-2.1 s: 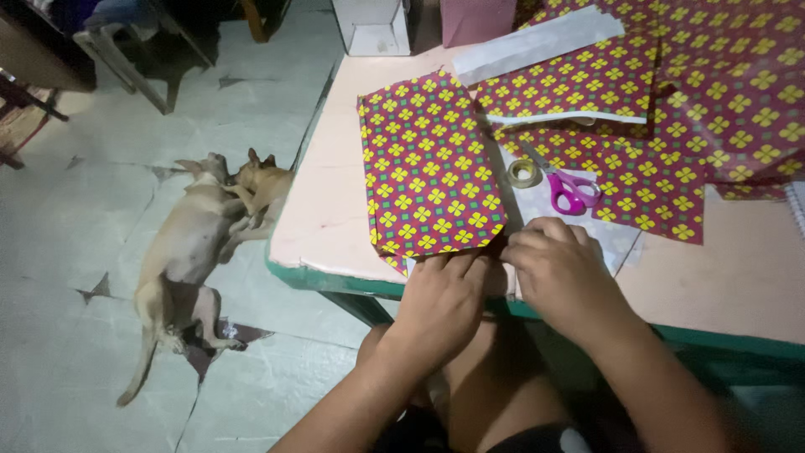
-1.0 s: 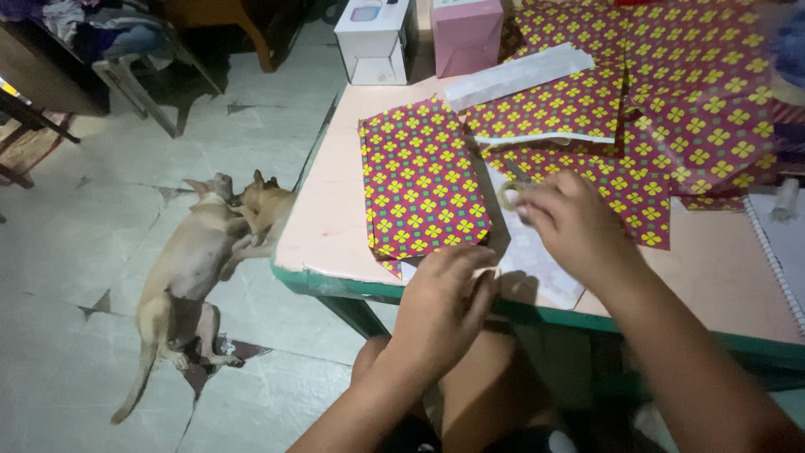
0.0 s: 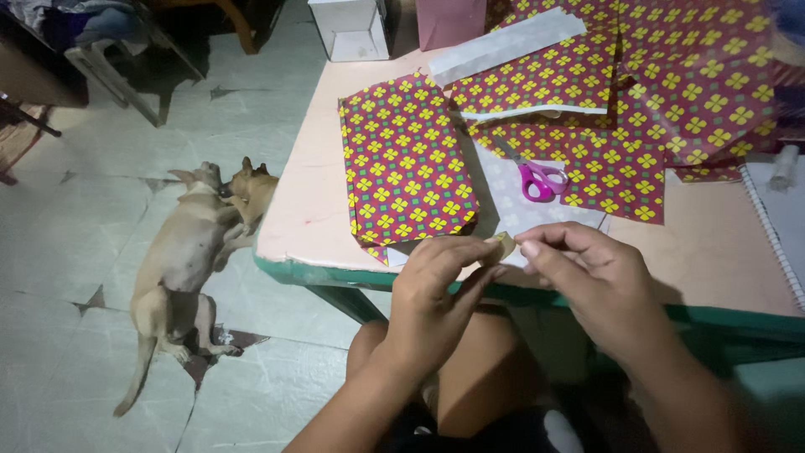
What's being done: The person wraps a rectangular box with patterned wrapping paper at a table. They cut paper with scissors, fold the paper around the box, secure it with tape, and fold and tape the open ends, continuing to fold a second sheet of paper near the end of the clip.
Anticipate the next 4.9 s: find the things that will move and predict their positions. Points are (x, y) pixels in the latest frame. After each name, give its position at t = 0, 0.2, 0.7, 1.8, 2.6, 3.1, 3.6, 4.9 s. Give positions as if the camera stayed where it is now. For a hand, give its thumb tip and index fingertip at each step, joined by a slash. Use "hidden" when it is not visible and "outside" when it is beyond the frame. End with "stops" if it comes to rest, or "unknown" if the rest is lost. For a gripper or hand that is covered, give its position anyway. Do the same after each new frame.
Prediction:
small roll of clear tape: (499, 245) (502, 248) (518, 275) (514, 269) (514, 251) (528, 256) (555, 209) hidden
pink-handled scissors: (536, 177) (536, 177) (536, 177) (532, 178) (613, 255) (610, 253) (627, 178) (613, 194)
left hand: (498, 272)/(490, 247) (508, 282)/(501, 251) (528, 299)/(512, 236) (525, 291)/(523, 232) (528, 277)/(527, 213) (541, 284)/(545, 220) (551, 231)/(564, 186) (369, 264)/(361, 240)
right hand: (536, 249)/(522, 244) (531, 252)/(522, 246) (546, 264)/(539, 260) (530, 201)/(554, 190) (614, 283)/(639, 278) (619, 275)/(645, 275) (658, 193)/(654, 177) (501, 260)/(505, 212)

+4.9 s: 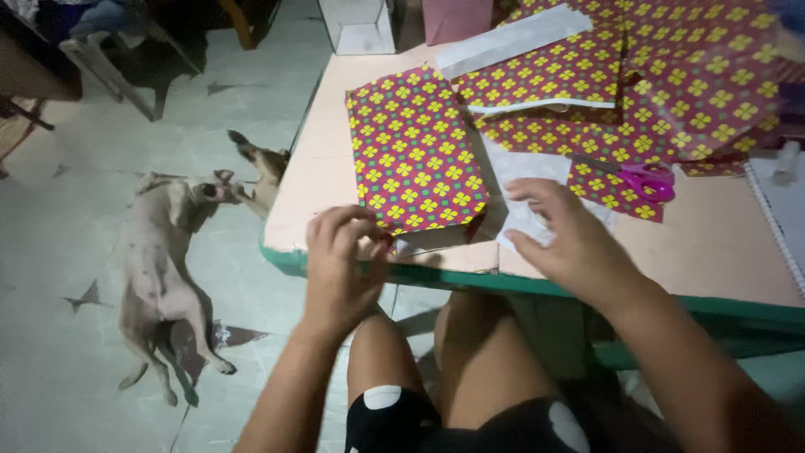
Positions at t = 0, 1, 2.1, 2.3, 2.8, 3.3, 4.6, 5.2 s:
left hand: (382, 246)/(375, 220) (391, 267)/(382, 222) (389, 264)/(387, 223) (389, 255)/(389, 220) (383, 246)/(388, 217) (407, 236)/(405, 203) (413, 237)/(402, 186) (415, 238)/(402, 184)
right hand: (513, 242)/(517, 193) (471, 259)/(468, 196) (463, 264)/(463, 183) (475, 259)/(462, 191) (488, 231)/(478, 165) (465, 230)/(494, 129) (437, 240)/(444, 234) (433, 233)/(444, 230)

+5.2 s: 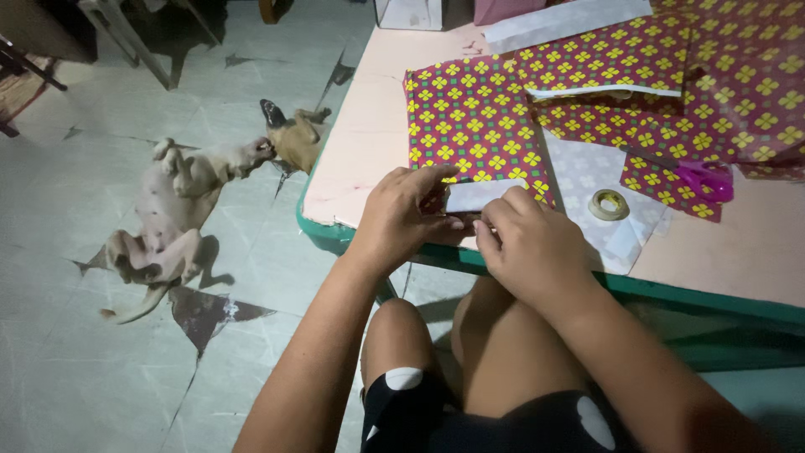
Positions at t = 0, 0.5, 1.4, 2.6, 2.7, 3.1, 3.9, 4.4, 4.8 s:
left hand: (460, 227)/(453, 170) (460, 228)/(453, 171) (453, 223)/(455, 159) (421, 215)/(426, 199) (422, 213)/(426, 200) (424, 221)/(433, 199) (422, 222)/(432, 208) (442, 214)/(425, 200) (446, 222)/(439, 189)
right hand: (481, 224)/(492, 222) (479, 225)/(492, 222) (505, 225)/(519, 157) (550, 216)/(542, 203) (551, 214)/(543, 201) (544, 215)/(541, 206) (540, 223)/(529, 208) (541, 224)/(528, 210) (536, 224)/(547, 203)

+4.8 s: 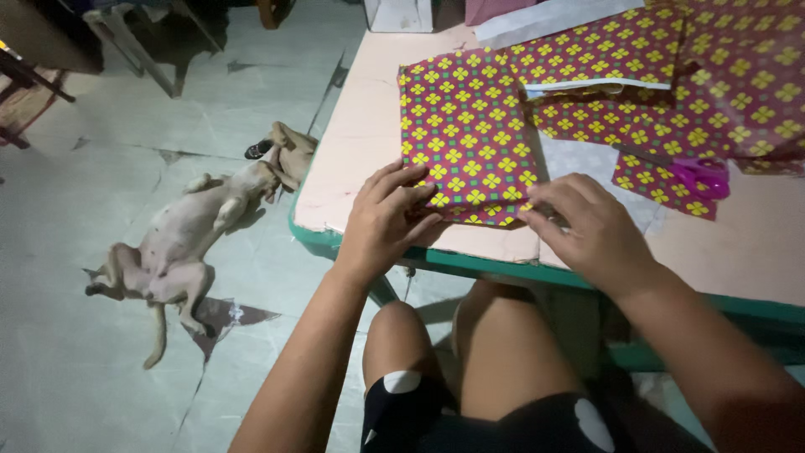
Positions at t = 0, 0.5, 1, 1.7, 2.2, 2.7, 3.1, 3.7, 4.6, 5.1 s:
left hand: (435, 218)/(427, 186) (440, 224)/(426, 185) (437, 223)/(427, 183) (431, 222)/(421, 184) (433, 224)/(423, 183) (414, 215)/(415, 194) (447, 216)/(456, 195) (451, 213)/(453, 198) (431, 207)/(431, 189) (431, 211)/(438, 192)
right hand: (523, 218)/(532, 197) (504, 221)/(523, 181) (523, 207)/(533, 177) (531, 203)/(530, 193) (487, 215)/(473, 193) (481, 222)/(478, 202) (481, 219)/(479, 199) (503, 209)/(499, 195) (508, 214)/(510, 188) (507, 212)/(508, 186)

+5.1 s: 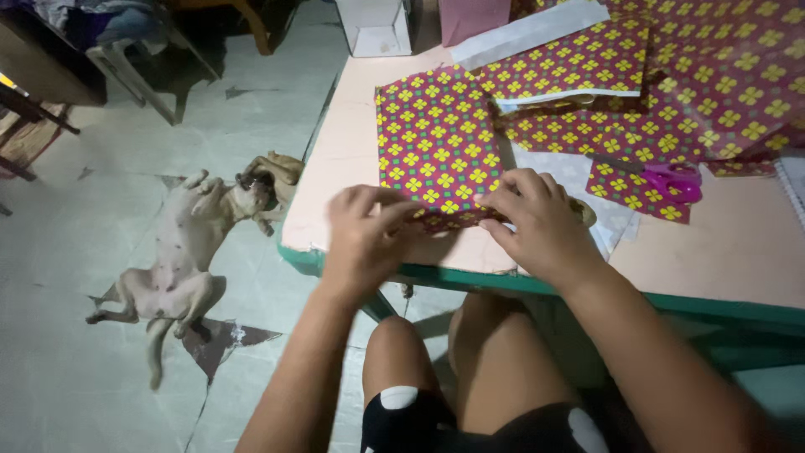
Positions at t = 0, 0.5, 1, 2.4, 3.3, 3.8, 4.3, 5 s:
small roll of clear tape: (582, 213) (582, 213) (582, 213) (537, 187) (522, 201) (526, 203) (520, 197) (506, 182)
left hand: (412, 230)/(416, 212) (462, 216)/(470, 197) (485, 189)/(491, 167) (526, 202)/(507, 180) (511, 200)/(518, 172) (511, 206)/(520, 176) (514, 192)/(512, 157) (514, 188)/(497, 164)
right hand: (485, 227)/(485, 203) (505, 228)/(485, 199) (517, 238)/(499, 209) (542, 214)/(547, 195) (539, 217)/(527, 186) (548, 210)/(550, 195) (530, 167)/(529, 157) (524, 140)/(525, 134)

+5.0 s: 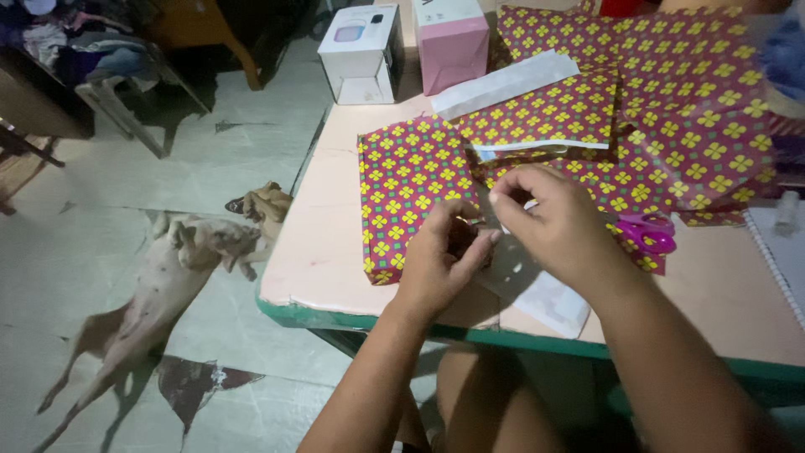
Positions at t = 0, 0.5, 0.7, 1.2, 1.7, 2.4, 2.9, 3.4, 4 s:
pink-handled scissors: (639, 229) (639, 229) (639, 229) (612, 226) (640, 221) (619, 217) (556, 239) (564, 225) (555, 224)
left hand: (491, 241)/(475, 217) (492, 247)/(485, 213) (497, 251)/(490, 210) (498, 256)/(484, 196) (494, 253)/(486, 197) (491, 253)/(485, 197) (489, 252)/(484, 198) (489, 253)/(485, 199) (493, 263)/(492, 205)
right hand: (498, 199)/(499, 192) (489, 199)/(489, 202) (493, 197)/(487, 190) (610, 236)/(618, 227) (643, 237)/(660, 216) (647, 240)/(661, 230) (557, 264)/(577, 263) (562, 242)/(586, 248) (556, 234)/(584, 242)

